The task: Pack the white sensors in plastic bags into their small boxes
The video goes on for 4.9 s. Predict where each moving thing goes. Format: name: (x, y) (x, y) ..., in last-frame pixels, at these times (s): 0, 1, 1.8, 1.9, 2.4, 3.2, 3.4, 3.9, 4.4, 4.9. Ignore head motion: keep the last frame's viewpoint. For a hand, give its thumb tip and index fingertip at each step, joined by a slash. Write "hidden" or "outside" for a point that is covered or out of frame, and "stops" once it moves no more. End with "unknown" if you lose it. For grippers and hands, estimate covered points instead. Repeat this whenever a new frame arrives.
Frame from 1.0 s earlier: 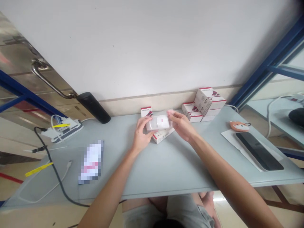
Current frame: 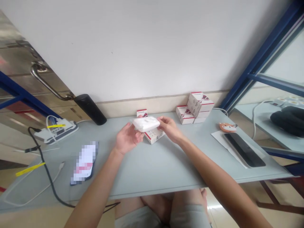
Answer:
white sensor in plastic bag: (146, 124) (148, 125) (172, 117) (171, 116) hidden hidden hidden hidden hidden hidden
small red and white box: (154, 135) (154, 135) (157, 129) (157, 129) (150, 126) (155, 127) (154, 127) (155, 127) (155, 129) (149, 125)
left hand: (133, 124)/(143, 119) (142, 122)/(145, 120) (154, 139)/(155, 126) (154, 139)/(155, 126) (152, 134)/(147, 123) (151, 133)/(150, 124) (152, 133)/(150, 124) (153, 133)/(148, 121) (151, 133)/(147, 120) (146, 129)/(140, 121)
right hand: (156, 120)/(157, 123) (144, 141)/(144, 119) (164, 121)/(172, 109) (165, 119)/(171, 109) (159, 120)/(157, 111) (160, 121)/(162, 113) (158, 123)/(154, 123) (159, 123)/(154, 120) (158, 122)/(153, 120) (152, 133)/(153, 114)

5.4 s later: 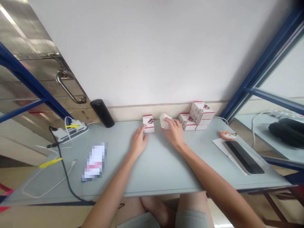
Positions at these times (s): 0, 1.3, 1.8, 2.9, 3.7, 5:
small red and white box: (166, 122) (157, 120) stops
small red and white box: (187, 122) (181, 119) (174, 119) (174, 128) (166, 129) (169, 126)
left hand: (146, 134)/(146, 126) (143, 134)/(144, 123) (159, 132)/(157, 126) (167, 140)/(167, 127) (166, 136)/(163, 131) (167, 134)/(168, 126)
right hand: (163, 129)/(163, 121) (183, 125)/(180, 119) (183, 121)/(180, 119) (179, 117)/(179, 126) (176, 123)/(171, 123) (185, 119)/(181, 118)

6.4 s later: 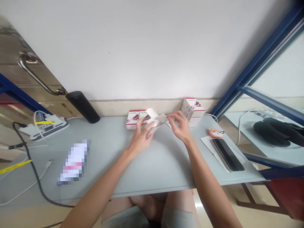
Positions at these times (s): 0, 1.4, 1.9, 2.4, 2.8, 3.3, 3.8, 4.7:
small red and white box: (152, 124) (160, 115) (169, 119) (165, 124) stops
white motion sensor: (159, 121) (186, 114) (183, 114) (153, 128) (154, 137) (146, 132) (143, 131) (150, 140)
clear plastic bag: (162, 119) (193, 113) (190, 114) (157, 125) (163, 123) (159, 111) (156, 113) (156, 113)
left hand: (151, 133)/(154, 123) (157, 122)/(159, 112) (163, 122)/(167, 115) (152, 131)/(150, 126) (149, 132)/(156, 132) (142, 127)/(148, 125) (140, 128)/(145, 124) (146, 136)/(156, 137)
right hand: (169, 119)/(166, 118) (213, 114)/(209, 113) (211, 115)/(207, 113) (165, 118)/(162, 118) (173, 115)/(172, 116) (159, 117)/(157, 110) (154, 118)/(151, 119) (185, 107)/(179, 112)

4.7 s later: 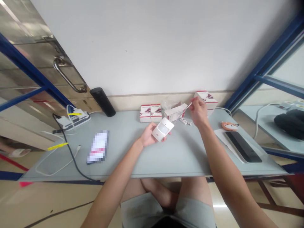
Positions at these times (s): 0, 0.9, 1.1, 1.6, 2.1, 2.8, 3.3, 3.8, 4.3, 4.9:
white motion sensor: (163, 129) (159, 133) (158, 133) (152, 128) (147, 122) (158, 129) (156, 127) stops
clear plastic bag: (167, 105) (167, 105) (167, 105) (167, 105) (167, 105) (170, 112) (163, 109) (155, 113) stops
left hand: (158, 125)/(168, 127) (155, 129)/(163, 128) (154, 129)/(161, 126) (148, 124)/(157, 123) (142, 123)/(147, 117) (153, 127)/(160, 121) (151, 125)/(158, 120) (149, 119)/(155, 120) (150, 120)/(153, 118) (150, 118)/(154, 116)
right hand: (197, 97)/(190, 103) (200, 96)/(199, 99) (195, 98)/(197, 103) (161, 118)/(163, 122) (166, 114)/(164, 111) (173, 109)/(178, 106) (168, 111)/(174, 105) (157, 120)/(159, 113) (156, 120)/(153, 118) (157, 120)/(156, 116)

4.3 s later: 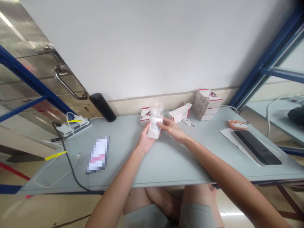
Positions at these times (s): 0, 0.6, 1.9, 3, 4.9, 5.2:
white motion sensor: (154, 128) (156, 127) (161, 125) (151, 121) (152, 127) (182, 96)
clear plastic bag: (156, 113) (158, 113) (161, 122) (149, 121) (151, 126) (183, 93)
left hand: (151, 122)/(154, 120) (151, 121)/(155, 118) (163, 134)/(159, 123) (148, 121)/(149, 116) (146, 119)/(148, 132) (168, 103)/(164, 102)
right hand: (157, 122)/(154, 120) (158, 122)/(156, 118) (162, 138)/(158, 130) (161, 119)/(163, 119) (159, 136)/(155, 115) (177, 106)/(191, 89)

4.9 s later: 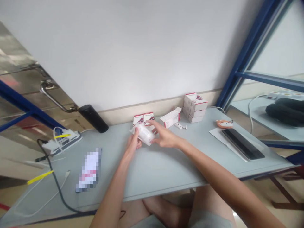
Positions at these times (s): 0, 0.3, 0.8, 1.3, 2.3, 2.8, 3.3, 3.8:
small red and white box: (171, 118) (171, 118) (168, 120) (154, 130) (153, 128) (154, 130) (151, 127) (151, 126)
white motion sensor: (145, 134) (171, 102) (184, 98) (154, 124) hidden hidden hidden hidden
clear plastic bag: (143, 133) (171, 99) (186, 95) (154, 122) hidden hidden hidden hidden
small white mounting bracket: (179, 125) (179, 125) (179, 125) (175, 121) (164, 109) hidden hidden hidden
left hand: (138, 127)/(142, 139) (158, 110)/(155, 108) (165, 124)/(159, 113) (157, 133)/(151, 122) (155, 134)/(147, 125) (154, 135)/(152, 126) (153, 132)/(153, 124) (154, 134)/(157, 124)
right hand: (152, 142)/(146, 122) (167, 112)/(179, 95) (179, 103)/(197, 92) (160, 122)/(160, 122) (168, 114)/(166, 108) (161, 124)/(153, 125) (186, 124)/(183, 122) (165, 124)/(155, 125)

